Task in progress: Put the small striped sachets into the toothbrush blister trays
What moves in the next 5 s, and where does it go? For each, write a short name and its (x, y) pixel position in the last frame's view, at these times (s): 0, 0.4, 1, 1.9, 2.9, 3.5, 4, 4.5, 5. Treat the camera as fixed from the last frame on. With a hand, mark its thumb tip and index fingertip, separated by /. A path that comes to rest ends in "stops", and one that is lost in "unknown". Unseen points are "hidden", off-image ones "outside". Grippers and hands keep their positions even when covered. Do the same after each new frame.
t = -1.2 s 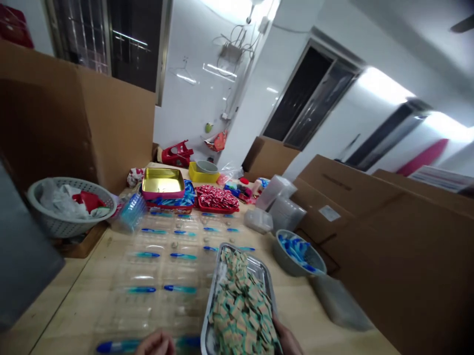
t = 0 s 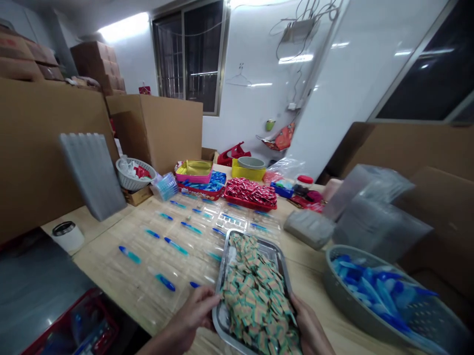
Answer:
metal tray for sachets: (256, 294) (215, 278) (219, 268) (226, 268) stops
small stack of striped sachets: hidden hidden hidden hidden (211, 258) (211, 256) (216, 268) (213, 257) (211, 258)
left hand: (220, 293)/(218, 302) (179, 268)/(180, 277) (185, 255)/(187, 264) (197, 279)/(204, 276) (216, 253)/(212, 255) (216, 251)/(213, 252) (218, 271)/(222, 274) (215, 255)/(214, 257) (212, 257)/(213, 257)
right hand: (283, 289)/(276, 290) (240, 271)/(238, 271) (244, 269)/(243, 271) (217, 276)/(218, 272) (221, 261)/(221, 264) (224, 252)/(225, 255) (229, 249)/(233, 252) (213, 258)/(216, 264) (211, 255)/(217, 259)

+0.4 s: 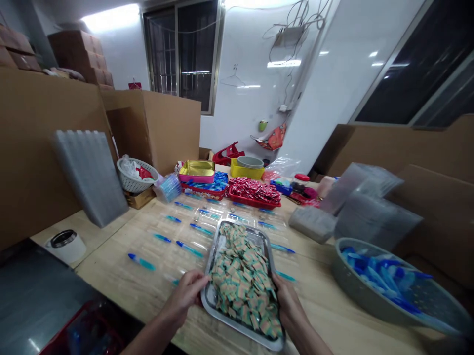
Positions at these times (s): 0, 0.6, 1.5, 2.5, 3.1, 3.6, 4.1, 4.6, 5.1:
metal tray for sachets: (243, 281) (244, 270) stops
small stack of striped sachets: hidden hidden hidden (237, 260) (238, 258) (244, 270) (240, 260) (238, 260) (236, 263)
left hand: (212, 274)/(209, 283) (212, 259)/(210, 269) (224, 283)/(230, 280) (243, 255)/(237, 257) (243, 253)/(237, 254) (247, 273)/(252, 276) (243, 257)/(241, 259) (241, 259)/(240, 260) (239, 265)/(239, 264)
right hand: (267, 271)/(263, 271) (268, 269)/(266, 271) (247, 278)/(246, 274) (247, 262)/(248, 266) (249, 254)/(250, 256) (255, 249)/(258, 252) (240, 260)/(243, 266) (238, 257)/(243, 261) (237, 263)/(236, 264)

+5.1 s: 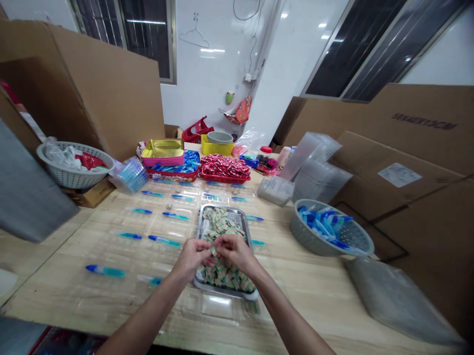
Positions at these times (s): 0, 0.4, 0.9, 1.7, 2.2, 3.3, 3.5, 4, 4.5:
small stack of striped sachets: (213, 250) (206, 250) (199, 255) (213, 249) (208, 249) (209, 253) (206, 253) (177, 231) (153, 194)
left hand: (217, 252)/(216, 251) (214, 250)/(209, 248) (207, 254)/(204, 252) (217, 250)/(215, 249) (213, 250)/(209, 247) (210, 253)/(208, 248) (209, 255)/(207, 249) (178, 231)/(180, 231) (143, 198)/(143, 203)
right hand: (215, 249)/(213, 251) (219, 251)/(216, 252) (217, 254)/(216, 261) (217, 242)/(215, 246) (225, 244)/(222, 244) (210, 252)/(213, 253) (210, 252)/(212, 254) (178, 231)/(180, 230) (151, 195)/(152, 194)

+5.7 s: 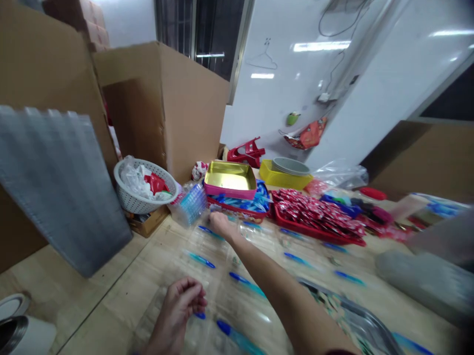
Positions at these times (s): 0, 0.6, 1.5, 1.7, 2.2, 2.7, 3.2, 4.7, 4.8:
left hand: (203, 280)/(200, 287) outside outside outside outside outside outside outside outside
right hand: (209, 220)/(208, 221) outside outside outside outside outside outside outside outside

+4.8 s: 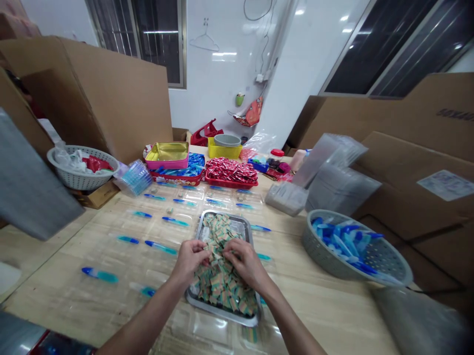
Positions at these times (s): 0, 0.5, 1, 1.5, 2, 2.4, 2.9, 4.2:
small stack of striped sachets: (210, 250) (210, 248) (215, 251) (218, 254) (213, 253) (196, 245) (138, 216) (140, 200)
left hand: (214, 253)/(210, 252) (215, 246)/(210, 247) (221, 253)/(216, 249) (219, 252)/(218, 252) (220, 261)/(218, 257) (198, 251)/(193, 244) (134, 220)/(135, 221) (118, 220)/(118, 223)
right hand: (224, 253)/(223, 257) (223, 256)/(220, 248) (225, 246)/(226, 249) (220, 253)/(222, 255) (218, 256)/(217, 255) (199, 249)/(201, 248) (142, 214)/(145, 212) (142, 201)/(140, 201)

